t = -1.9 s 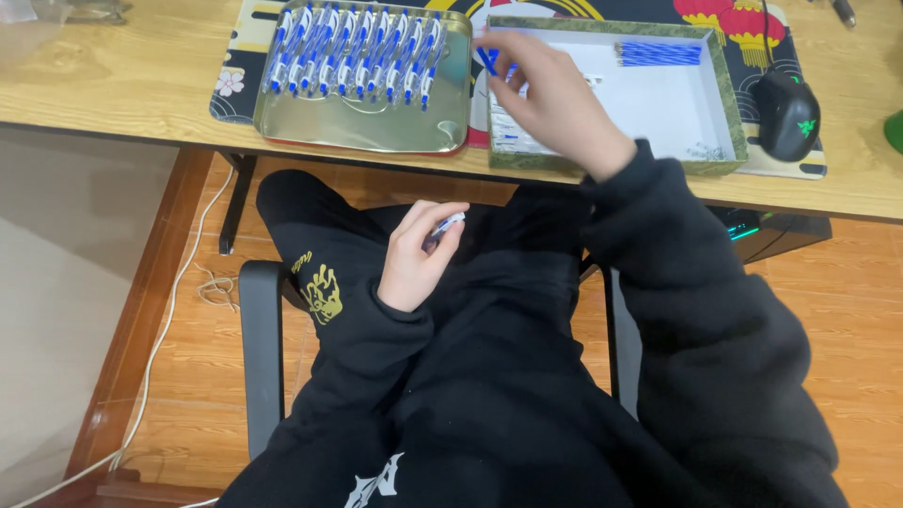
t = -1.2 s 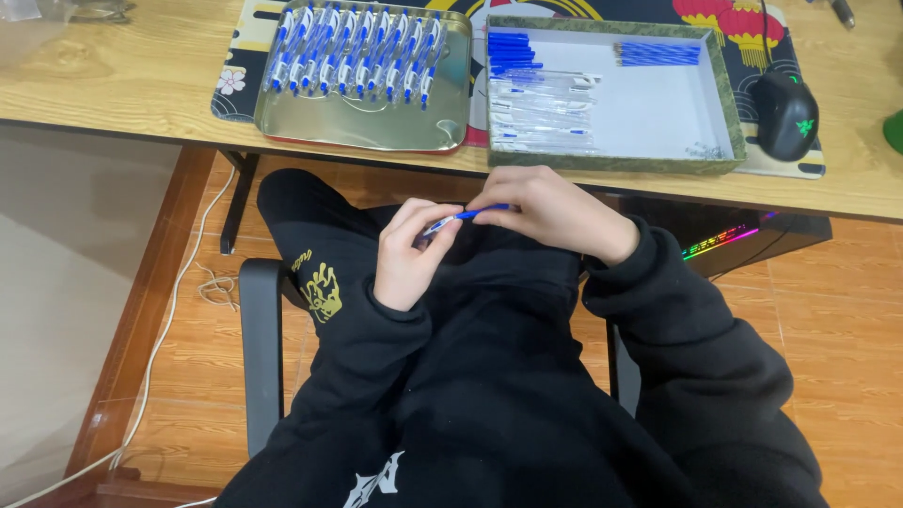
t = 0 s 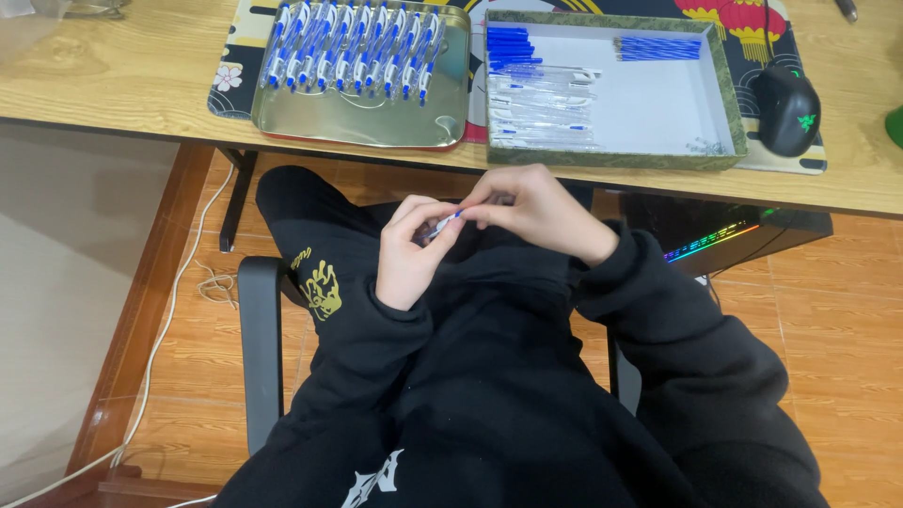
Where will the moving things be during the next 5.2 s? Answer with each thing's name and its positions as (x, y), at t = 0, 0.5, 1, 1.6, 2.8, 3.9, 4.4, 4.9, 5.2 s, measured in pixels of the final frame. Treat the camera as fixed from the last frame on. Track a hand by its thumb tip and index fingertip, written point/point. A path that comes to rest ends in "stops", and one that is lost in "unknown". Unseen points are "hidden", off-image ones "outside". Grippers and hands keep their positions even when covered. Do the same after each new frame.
blue pen plunger: (459, 214) (418, 189) (387, 204) hidden (393, 206) (403, 208) stops
black computer mouse: (787, 109) (783, 99) (781, 93) stops
left hand: (461, 221)/(460, 207) (427, 198)/(432, 198) (382, 188)/(398, 217) (400, 194)/(410, 200) (387, 189)/(414, 197) (402, 199)/(415, 198) (401, 195)/(424, 190) (386, 189)/(424, 183) (392, 189)/(420, 179)
right hand: (463, 216)/(461, 208) (781, 38)/(766, 69) (768, 98)/(800, 72) (770, 103)/(786, 80) stops

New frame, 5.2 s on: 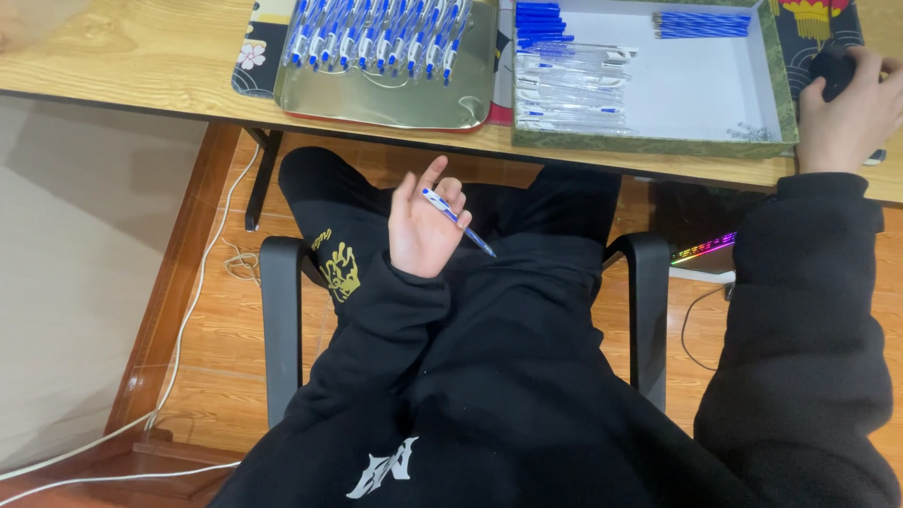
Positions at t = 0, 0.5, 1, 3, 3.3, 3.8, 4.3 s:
clear pen with white clip: (459, 222) (458, 223) (434, 133) (470, 40) stops
blue pen plunger: (426, 190) (414, 156) (394, 98) hidden hidden hidden hidden
black computer mouse: (834, 73) (833, 72) (833, 72) (832, 78) (842, 70) (854, 85) (854, 85)
clear pen with white clip: hidden hidden hidden hidden (605, 46) (603, 53) (654, 23)
left hand: (415, 173)/(444, 162) (434, 185)/(450, 166) (407, 103)/(432, 119) (549, 63)/(557, 55) (567, 65)/(576, 55) (585, 65)/(565, 74) (615, 49)/(616, 39)
right hand: (830, 82)/(850, 55) (829, 82)/(851, 56) (825, 83)/(848, 58) (823, 83)/(861, 55) (834, 66)/(859, 56) (722, 103)/(725, 111) (744, 122)/(736, 132)

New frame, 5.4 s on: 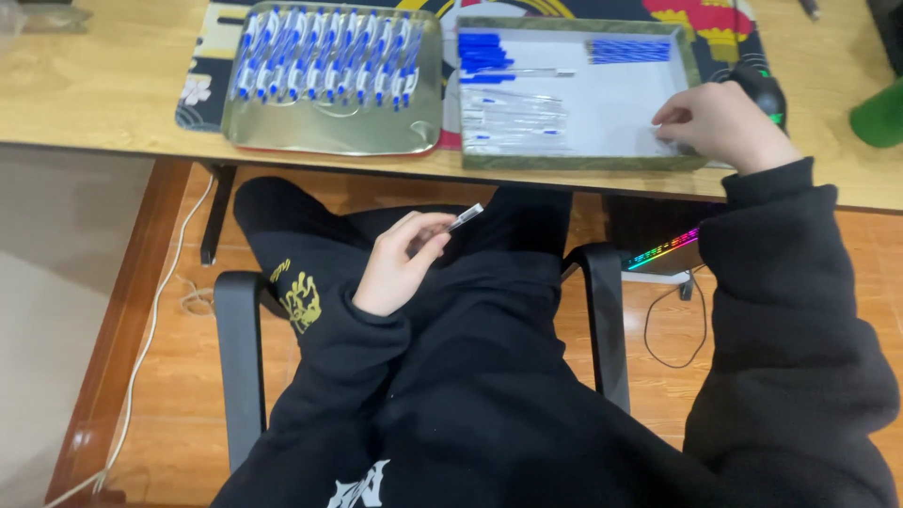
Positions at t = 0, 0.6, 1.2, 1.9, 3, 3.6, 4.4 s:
clear pen with white clip: (454, 223) (452, 220) (441, 214) (655, 105) (632, 87) (583, 83) (502, 195)
small metal spring: hidden hidden (659, 125) (657, 122) (660, 104) (607, 139) (532, 187)
left hand: (446, 238)/(453, 221) (440, 241)/(452, 221) (451, 233)/(452, 215) (650, 120)/(643, 135) (654, 108)/(647, 116) (601, 101)/(587, 117) (502, 201)/(507, 185)
right hand: (659, 131)/(656, 124) (654, 141)/(649, 130) (661, 129)/(649, 119) (661, 117)/(671, 103) (663, 108)/(670, 101) (675, 129)/(675, 122) (533, 175)/(531, 173)

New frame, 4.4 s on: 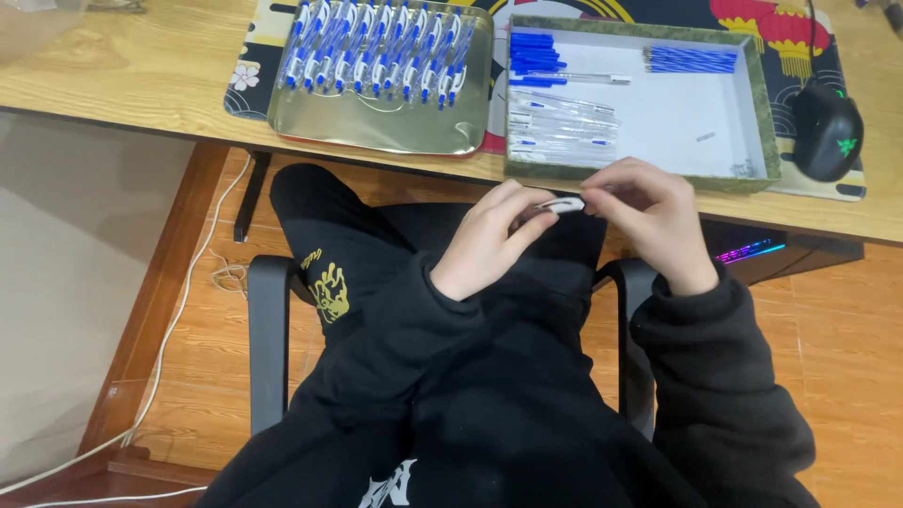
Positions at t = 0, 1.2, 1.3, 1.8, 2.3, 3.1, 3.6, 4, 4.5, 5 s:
clear pen with white clip: (550, 207) (523, 207) (523, 204) (526, 207) (514, 205) (494, 180) (500, 185) (493, 189) (472, 195) (464, 183)
thin blue ink refill: hidden hidden hidden hidden hidden (657, 74) (593, 162) (534, 167) hidden hidden
left hand: (550, 213)/(557, 197) (533, 214)/(533, 203) (531, 212)/(531, 201) (533, 215)/(532, 205) (524, 212)/(523, 204) (503, 185)/(512, 161) (506, 186)/(528, 158) (500, 192)/(516, 166) (484, 197)/(495, 171) (484, 180)/(491, 161)
right hand: (586, 189)/(585, 187) (664, 85)/(649, 85) (664, 80)/(659, 75) (710, 105)/(705, 107) (675, 84)/(681, 76) (669, 94)/(670, 88) (586, 160)/(575, 156) (541, 138)/(539, 131) (545, 65)/(549, 52) (558, 81)/(556, 73)

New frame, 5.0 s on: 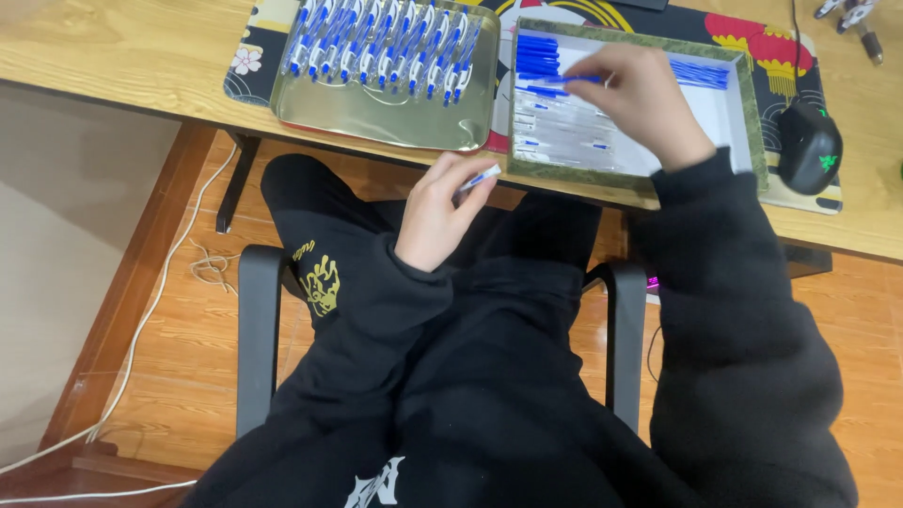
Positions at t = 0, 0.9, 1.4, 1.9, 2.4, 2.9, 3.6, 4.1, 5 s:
black computer mouse: (808, 147) (808, 147) (808, 147) (807, 138) (805, 131) stops
clear pen with white clip: (471, 183) (513, 188) (516, 193) (485, 218) (472, 230) (466, 233) (467, 231) (473, 234) (475, 235)
blue pen plunger: (567, 80) (547, 176) (560, 178) (488, 173) (463, 185) (451, 186) (436, 187) (444, 185) (446, 185)
left hand: (492, 181)/(499, 163) (527, 192)/(538, 169) (532, 199)/(543, 177) (492, 205)/(482, 154) (472, 211)/(462, 166) (465, 208)/(463, 195) (455, 204)/(461, 192) (455, 193)/(466, 192) (462, 202)/(456, 169)
right hand: (566, 88)/(565, 81) (558, 177)/(547, 170) (555, 190)/(550, 177) (768, 77)/(763, 81) (793, 137)/(811, 113) stops

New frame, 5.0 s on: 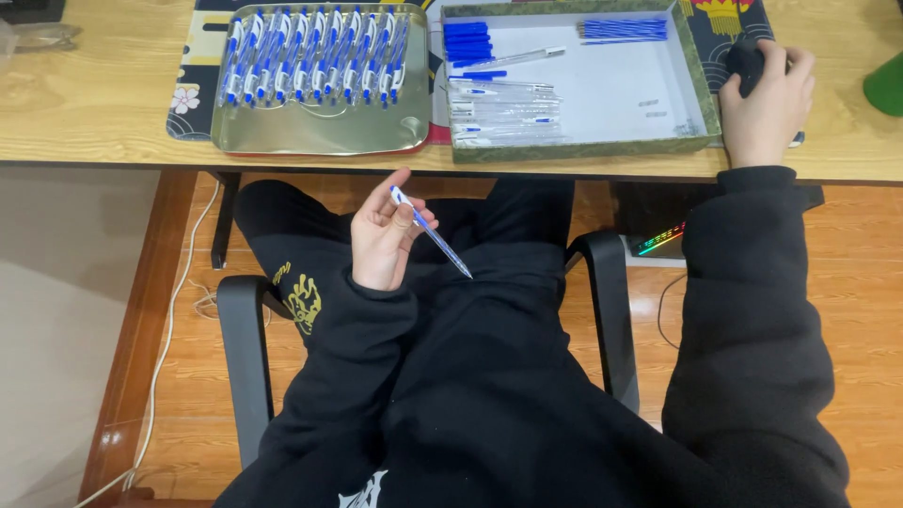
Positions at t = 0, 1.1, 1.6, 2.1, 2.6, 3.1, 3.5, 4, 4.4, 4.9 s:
clear pen with white clip: (432, 233) (397, 222) (400, 234) (404, 241) (386, 187) hidden hidden hidden hidden (410, 55)
blue pen plunger: (394, 189) (368, 179) (360, 197) (356, 168) (353, 135) hidden hidden hidden hidden hidden
left hand: (409, 203)/(404, 171) (351, 181)/(384, 201) (354, 184)/(372, 228) (366, 191)/(374, 224) (361, 151)/(382, 142) (417, 18)/(421, 20) (410, 33)/(425, 31) (430, 37)/(425, 32) (422, 41)/(419, 27) (489, 46)/(494, 42)

